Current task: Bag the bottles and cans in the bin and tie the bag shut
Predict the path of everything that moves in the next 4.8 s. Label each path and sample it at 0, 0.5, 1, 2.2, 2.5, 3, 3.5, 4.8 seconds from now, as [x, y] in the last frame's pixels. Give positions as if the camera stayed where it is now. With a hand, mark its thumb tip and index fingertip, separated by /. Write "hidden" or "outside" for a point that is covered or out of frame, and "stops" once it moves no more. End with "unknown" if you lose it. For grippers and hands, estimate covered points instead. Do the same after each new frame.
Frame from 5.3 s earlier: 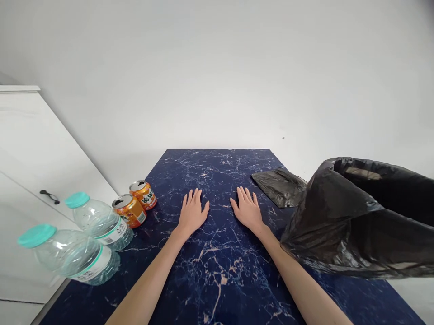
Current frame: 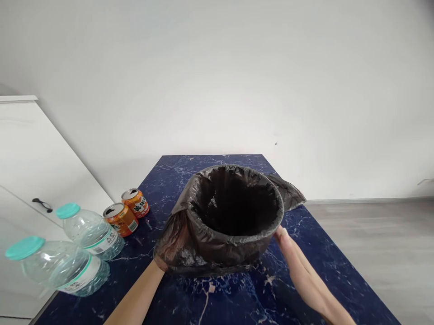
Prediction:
clear bottle with teal cap: [62, 266] [62, 266] [62, 266] [62, 266] [49, 288] [93, 256] [193, 180] [219, 202]
right hand: [281, 233]/[268, 216] [273, 187]/[262, 169] [264, 162]/[251, 149] [252, 177]/[243, 155] [245, 181]/[239, 157] [242, 185]/[236, 158] [246, 174]/[233, 160] [256, 162]/[241, 176]

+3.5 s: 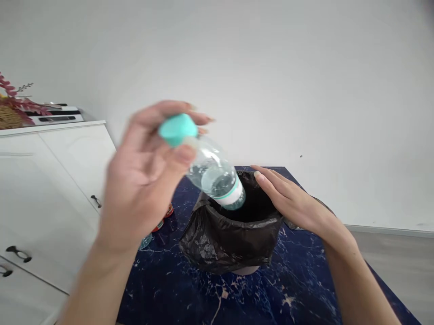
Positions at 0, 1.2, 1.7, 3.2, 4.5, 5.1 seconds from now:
clear bottle with teal cap: [210, 170] [239, 203] [248, 201] stops
clear bottle with teal cap: [145, 241] [145, 241] [145, 241] [213, 168] [262, 205] [262, 205]
left hand: [205, 145]/[207, 119] [242, 194]/[249, 187] [204, 165]/[206, 162] [213, 147]/[211, 130] [200, 158]/[197, 157] [169, 200]/[156, 187]
right hand: [257, 176]/[248, 166] [266, 167]/[255, 180] [267, 165]/[255, 167] [261, 168]/[249, 171] [267, 171]/[257, 166] [257, 178]/[252, 172]

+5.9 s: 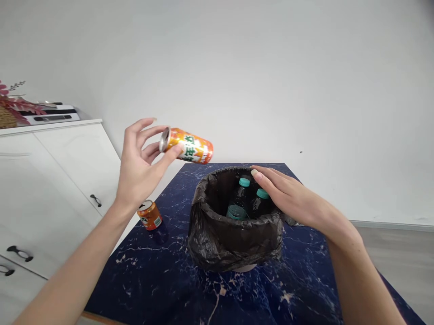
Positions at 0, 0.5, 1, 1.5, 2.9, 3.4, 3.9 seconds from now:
orange soda can: [187, 146] [230, 199] [233, 212] stops
orange soda can: [149, 215] [149, 215] [149, 215] [151, 215] [241, 188] [227, 203] [227, 203]
left hand: [182, 152]/[160, 125] [236, 206]/[242, 175] [201, 164]/[200, 156] [157, 212]/[149, 203] [253, 193]/[257, 158] [192, 162]/[195, 172] [199, 168]/[211, 178]
right hand: [254, 175]/[247, 171] [256, 175]/[247, 169] [256, 176]/[247, 170] [254, 179]/[247, 172] [271, 162]/[261, 157] [271, 159]/[261, 169] [260, 167]/[247, 180]

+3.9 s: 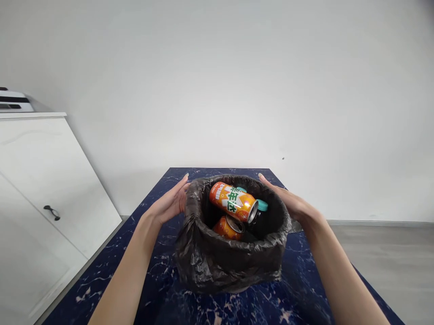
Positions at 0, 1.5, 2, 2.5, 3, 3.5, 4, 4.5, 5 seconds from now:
black bin liner bag: [232, 246] [233, 235] [241, 227] [239, 229] [240, 195] [239, 201] [236, 205] [241, 199] [240, 198]
left hand: [191, 177]/[204, 188] [181, 178]/[182, 154] [164, 159]/[168, 158] [207, 207]/[208, 176] [181, 162]/[189, 159] [173, 163]/[183, 164] [206, 204]/[213, 168] [194, 172]/[200, 166] [184, 166]/[187, 167]
right hand: [258, 176]/[243, 190] [317, 159]/[333, 151] [315, 163]/[329, 158] unknown

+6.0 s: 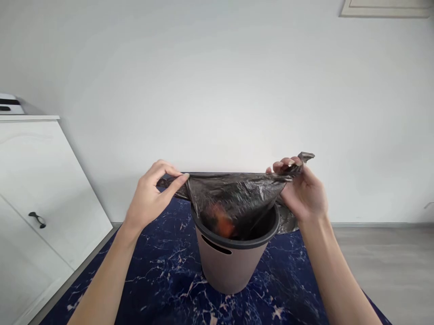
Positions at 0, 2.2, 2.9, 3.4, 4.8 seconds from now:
black bin liner bag: [234, 200] [236, 202] [234, 206] [229, 209] [238, 214]
left hand: [187, 175]/[182, 182] [199, 191]/[209, 186] [188, 165]/[193, 181] [204, 180]/[204, 200] [204, 216]/[207, 227]
right hand: [299, 159]/[302, 166] [303, 156]/[300, 165] [283, 156]/[275, 174] [276, 168]/[256, 179] [275, 238]/[248, 182]

